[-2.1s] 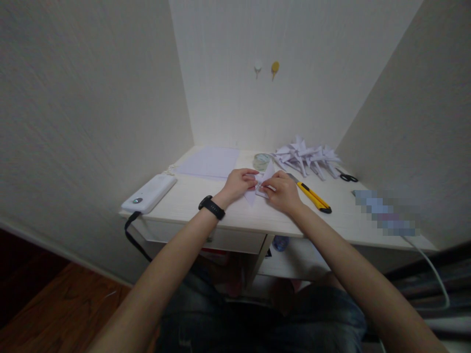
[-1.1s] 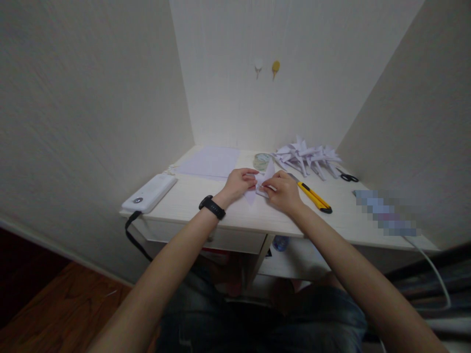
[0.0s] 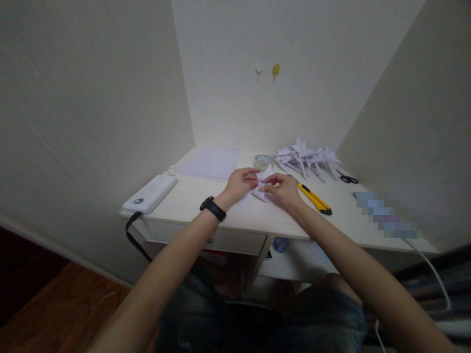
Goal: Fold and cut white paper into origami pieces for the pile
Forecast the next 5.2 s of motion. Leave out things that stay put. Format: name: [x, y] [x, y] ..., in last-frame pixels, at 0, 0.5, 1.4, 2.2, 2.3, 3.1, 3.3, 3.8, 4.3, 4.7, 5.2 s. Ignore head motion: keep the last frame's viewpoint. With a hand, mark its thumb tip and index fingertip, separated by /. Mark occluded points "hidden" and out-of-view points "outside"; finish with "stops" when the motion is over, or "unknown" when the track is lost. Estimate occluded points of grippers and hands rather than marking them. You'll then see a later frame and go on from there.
white paper pinwheel: [262, 182] [262, 179] [263, 178] [263, 180] [264, 180] [263, 175] [268, 175] [266, 178] [261, 184] [262, 180] [255, 177]
left hand: [258, 184]/[262, 173] [258, 183]/[259, 167] [260, 184]/[262, 168] [263, 186]/[264, 172] [265, 187]/[263, 173] [272, 190]/[271, 188] [269, 184]/[267, 182] [263, 183]/[256, 174] [257, 182]/[259, 173] [259, 178]/[261, 171] [251, 164]/[247, 168]
right hand: [260, 188]/[264, 184] [261, 186]/[263, 180] [261, 186]/[265, 178] [261, 187]/[266, 179] [261, 186]/[266, 179] [271, 184]/[273, 174] [269, 182]/[276, 172] [265, 183]/[273, 173] [263, 187]/[258, 179] [266, 187]/[266, 184] [267, 189]/[266, 186]

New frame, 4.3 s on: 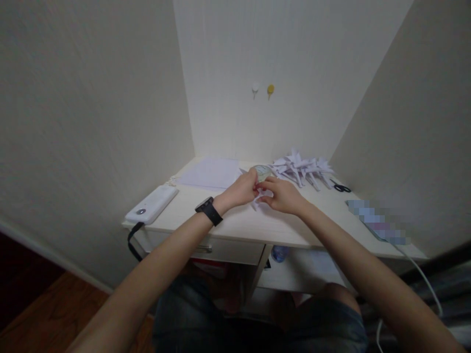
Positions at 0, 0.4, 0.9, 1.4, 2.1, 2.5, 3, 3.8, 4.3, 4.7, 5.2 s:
white paper pinwheel: [260, 194] [260, 191] [254, 187] [254, 187] [258, 192] [261, 196] stops
left hand: [256, 192]/[257, 184] [258, 188]/[259, 182] [249, 175]/[246, 179] [249, 174]/[250, 175] [254, 183]/[258, 183] [258, 191]/[258, 180] [256, 192]/[257, 179] [256, 195]/[259, 185] stops
right hand: [261, 197]/[257, 190] [264, 197]/[264, 194] [265, 199]/[264, 196] [262, 199]/[263, 199] [261, 198]/[262, 197] [263, 201]/[264, 201] stops

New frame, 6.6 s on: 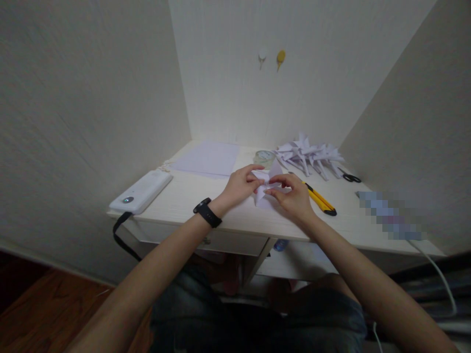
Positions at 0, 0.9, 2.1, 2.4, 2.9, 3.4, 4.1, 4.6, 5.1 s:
white paper pinwheel: [265, 184] [264, 190] [273, 177] [270, 171] [271, 169] [271, 168] [269, 173] [264, 176] [270, 177]
left hand: [264, 182]/[264, 169] [262, 182]/[266, 173] [262, 181]/[269, 175] [271, 187]/[273, 169] [264, 176]/[271, 164] [265, 174]/[268, 161] [264, 173]/[264, 170] [260, 171]/[261, 175] [266, 176]/[268, 179]
right hand: [268, 188]/[270, 183] [265, 190]/[269, 184] [281, 174]/[286, 172] [279, 174]/[284, 173] [276, 176]/[282, 174] [280, 175]/[283, 175] [276, 178]/[275, 180] [273, 181]/[271, 181] [280, 186]/[272, 183]

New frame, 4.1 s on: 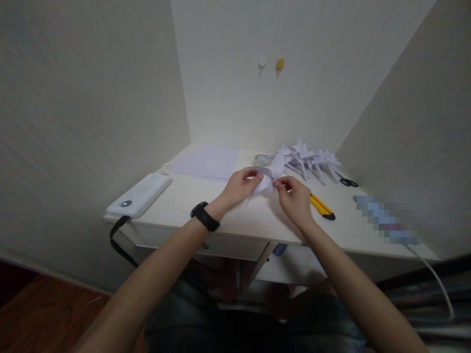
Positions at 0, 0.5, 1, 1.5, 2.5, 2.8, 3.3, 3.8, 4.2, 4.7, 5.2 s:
white paper pinwheel: [269, 177] [264, 180] [270, 181] [280, 177] [279, 175] [280, 175] [277, 177] [272, 177] [263, 178] [257, 178] [260, 180]
left hand: [264, 177]/[264, 174] [260, 175]/[261, 179] [266, 181]/[268, 183] [267, 185]/[273, 174] [267, 185]/[272, 176] [267, 186]/[271, 176] [268, 187]/[274, 177] [266, 184]/[271, 179] [267, 186]/[262, 184] [256, 180]/[254, 181] [259, 183]/[254, 186]
right hand: [276, 182]/[275, 184] [273, 186]/[271, 186] [280, 190]/[273, 187] [284, 192]/[277, 190] [282, 190]/[278, 190] [282, 189]/[278, 190] [281, 189]/[277, 188] [282, 186]/[276, 184] [272, 184]/[266, 184] [266, 180]/[260, 179] [272, 183]/[265, 182]

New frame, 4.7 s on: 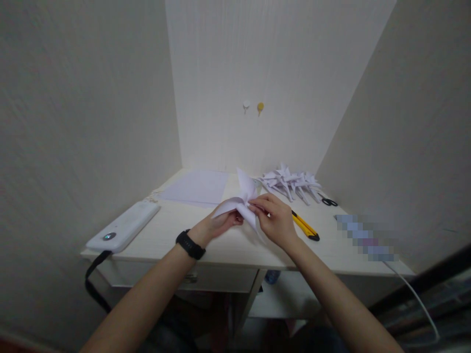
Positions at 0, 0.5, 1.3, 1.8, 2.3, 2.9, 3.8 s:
white paper pinwheel: [245, 205] [248, 206] [251, 206] [255, 207] [254, 209] [256, 209] [262, 213]
left hand: [244, 206]/[243, 207] [247, 210]/[243, 212] [252, 206]/[245, 212] [253, 210]/[247, 212] [253, 209]/[247, 210] [253, 209]/[246, 211] [254, 205]/[251, 211]
right hand: [254, 206]/[248, 205] [258, 209]/[253, 208] [259, 212]/[255, 211] [258, 208]/[256, 209] [255, 209]/[253, 211] [257, 210]/[254, 209] [258, 212]/[260, 213]

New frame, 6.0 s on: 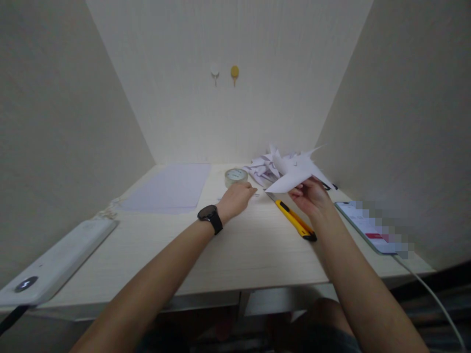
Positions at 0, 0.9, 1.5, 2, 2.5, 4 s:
white paper pinwheel: [296, 174] [266, 192] [264, 192] [263, 196] [265, 197] [261, 197]
rolled white paper stick: [238, 197] [234, 203] [233, 209] [237, 215] [240, 211] [235, 217]
left hand: [253, 193]/[256, 196] [251, 193]/[251, 186] [254, 194]/[254, 187] [255, 194]/[258, 192] [256, 196]/[258, 191] [250, 189]/[249, 196]
right hand: [293, 182]/[303, 177] [264, 191]/[266, 192] [257, 195]/[262, 192] [264, 195]/[263, 194] [263, 199]/[264, 195] [265, 200]/[261, 198]

